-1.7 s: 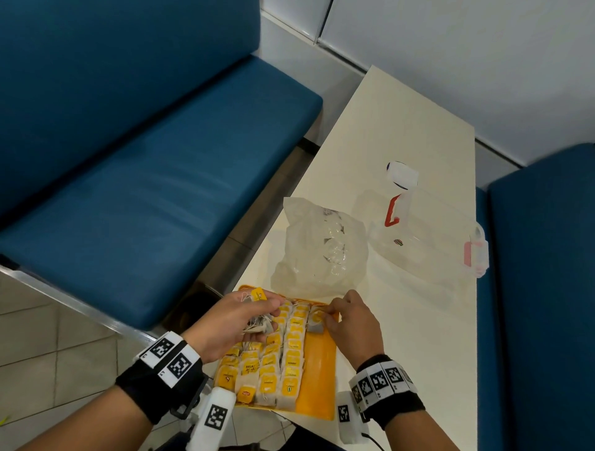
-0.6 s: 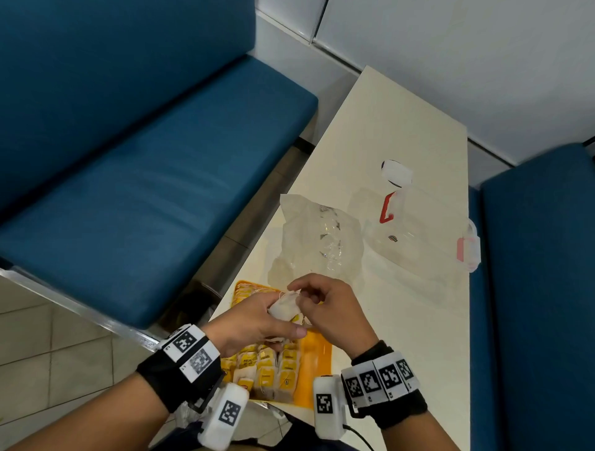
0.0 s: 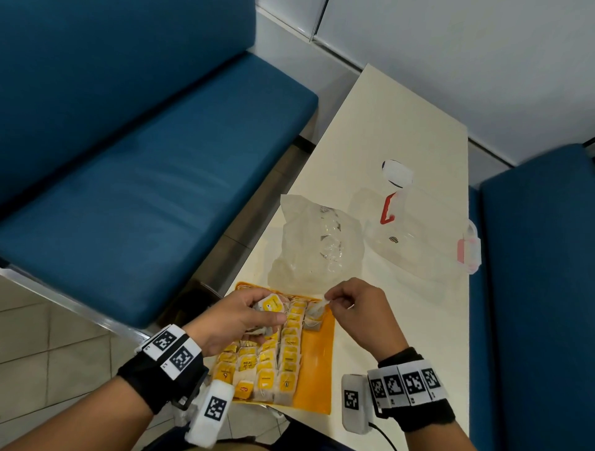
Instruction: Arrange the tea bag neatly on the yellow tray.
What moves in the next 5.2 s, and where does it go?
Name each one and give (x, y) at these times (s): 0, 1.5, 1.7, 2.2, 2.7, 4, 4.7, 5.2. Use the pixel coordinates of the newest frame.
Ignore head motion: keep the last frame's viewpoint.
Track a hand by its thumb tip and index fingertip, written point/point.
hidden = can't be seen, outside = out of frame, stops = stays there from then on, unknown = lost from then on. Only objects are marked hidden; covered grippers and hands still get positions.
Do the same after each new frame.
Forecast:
bunch of tea bags: (270, 304) (275, 309) (278, 310) (269, 305) (258, 303) (266, 315) (270, 305) (264, 305)
yellow-tagged tea bag: hidden (285, 309) (290, 308) (293, 301) (315, 332) hidden hidden hidden
left hand: (286, 315)/(289, 303) (300, 331)/(300, 308) (305, 333)/(303, 308) (293, 305)/(290, 309) (279, 304)/(281, 302) (272, 279)/(287, 301) (290, 310)/(294, 287) (291, 312)/(292, 303)
right hand: (336, 302)/(325, 299) (294, 300)/(300, 301) (300, 303)/(300, 301) (302, 300)/(299, 297) (324, 322)/(319, 328) (294, 316)/(291, 299) (304, 306)/(312, 302) (312, 309)/(309, 307)

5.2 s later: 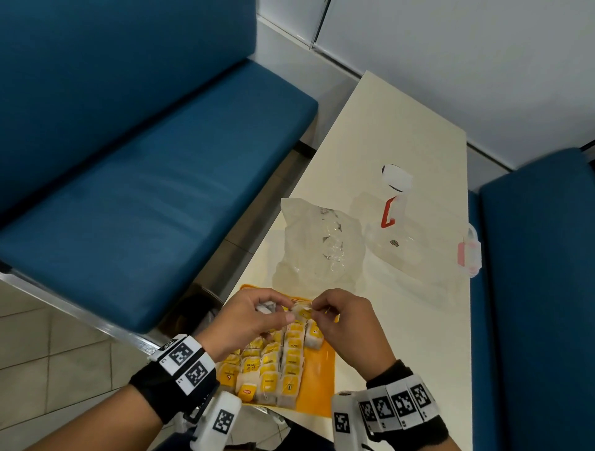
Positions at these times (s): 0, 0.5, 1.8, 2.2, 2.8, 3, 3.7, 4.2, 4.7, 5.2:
yellow-tagged tea bag: (302, 311) (311, 357) hidden hidden hidden hidden hidden hidden hidden hidden
yellow-tagged tea bag: hidden hidden hidden (303, 305) (306, 315) (314, 353) (312, 352) hidden hidden hidden
left hand: (294, 315)/(294, 306) (283, 309)/(283, 302) (276, 278)/(294, 301) (281, 306)/(293, 285) (299, 315)/(298, 308) (286, 306)/(290, 303) (267, 276)/(286, 298) (271, 279)/(292, 297) (277, 291)/(290, 294) (303, 319)/(303, 313)
right hand: (314, 312)/(311, 310) (321, 350)/(315, 354) (275, 315)/(263, 306) (315, 306)/(313, 305) (322, 319)/(317, 319) (327, 349)/(318, 349) (324, 339)/(319, 341) (285, 329)/(285, 318) (298, 318)/(290, 315) (313, 312)/(306, 310)

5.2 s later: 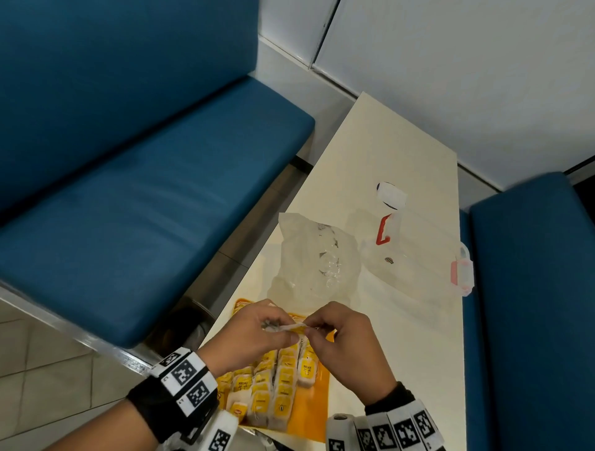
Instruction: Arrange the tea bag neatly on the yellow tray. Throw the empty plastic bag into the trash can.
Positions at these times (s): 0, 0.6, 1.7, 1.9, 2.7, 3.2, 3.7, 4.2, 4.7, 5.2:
bunch of tea bags: (271, 326) (257, 319) hidden hidden hidden hidden hidden hidden hidden hidden
yellow-tagged tea bag: (292, 326) (307, 394) (303, 380) hidden hidden hidden hidden hidden hidden hidden
yellow-tagged tea bag: hidden hidden (261, 316) (263, 318) (283, 334) (292, 336) (305, 373) (303, 392) (327, 402) (327, 402)
yellow tray: (274, 369) (274, 369) (274, 369) (274, 369) (274, 369) (274, 369) (274, 369) (274, 369) (274, 369) (313, 378)
left hand: (299, 337)/(298, 331) (279, 320)/(285, 317) (260, 327)/(279, 313) (264, 332)/(280, 313) (267, 315)/(281, 308) (303, 336)/(302, 337) (263, 323)/(256, 327) (241, 329)/(239, 296) (229, 345)/(230, 310) (266, 353)/(276, 323)
right hand: (309, 330)/(302, 328) (319, 390)/(313, 395) (300, 378)/(304, 372) (305, 398)/(309, 384) (298, 337)/(293, 336) (304, 337)/(302, 330) (315, 359)/(307, 362) (316, 369)/(310, 369) (326, 366)/(336, 344) (362, 396)/(364, 383)

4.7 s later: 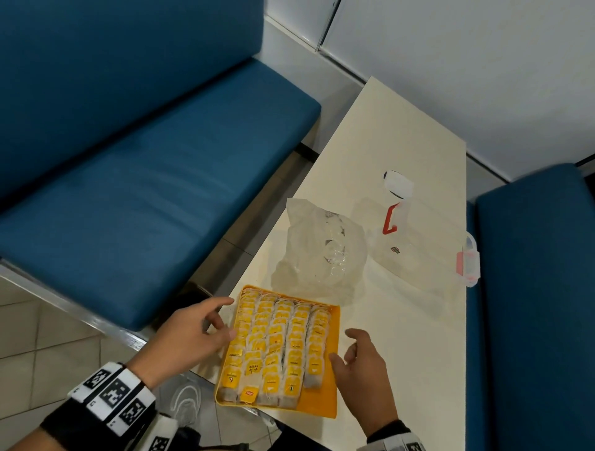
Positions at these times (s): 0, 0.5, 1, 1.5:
yellow tray: (281, 352) (317, 363) (330, 367) (330, 367)
empty clear plastic bag: (323, 250) (323, 250) (323, 250) (315, 222)
left hand: (236, 330)/(236, 296) (272, 338)/(282, 310) (278, 298)/(282, 271) (293, 245)/(295, 237)
right hand: (331, 352)/(341, 331) (366, 382)/(368, 369) (387, 322)/(393, 314) (310, 230)/(311, 229)

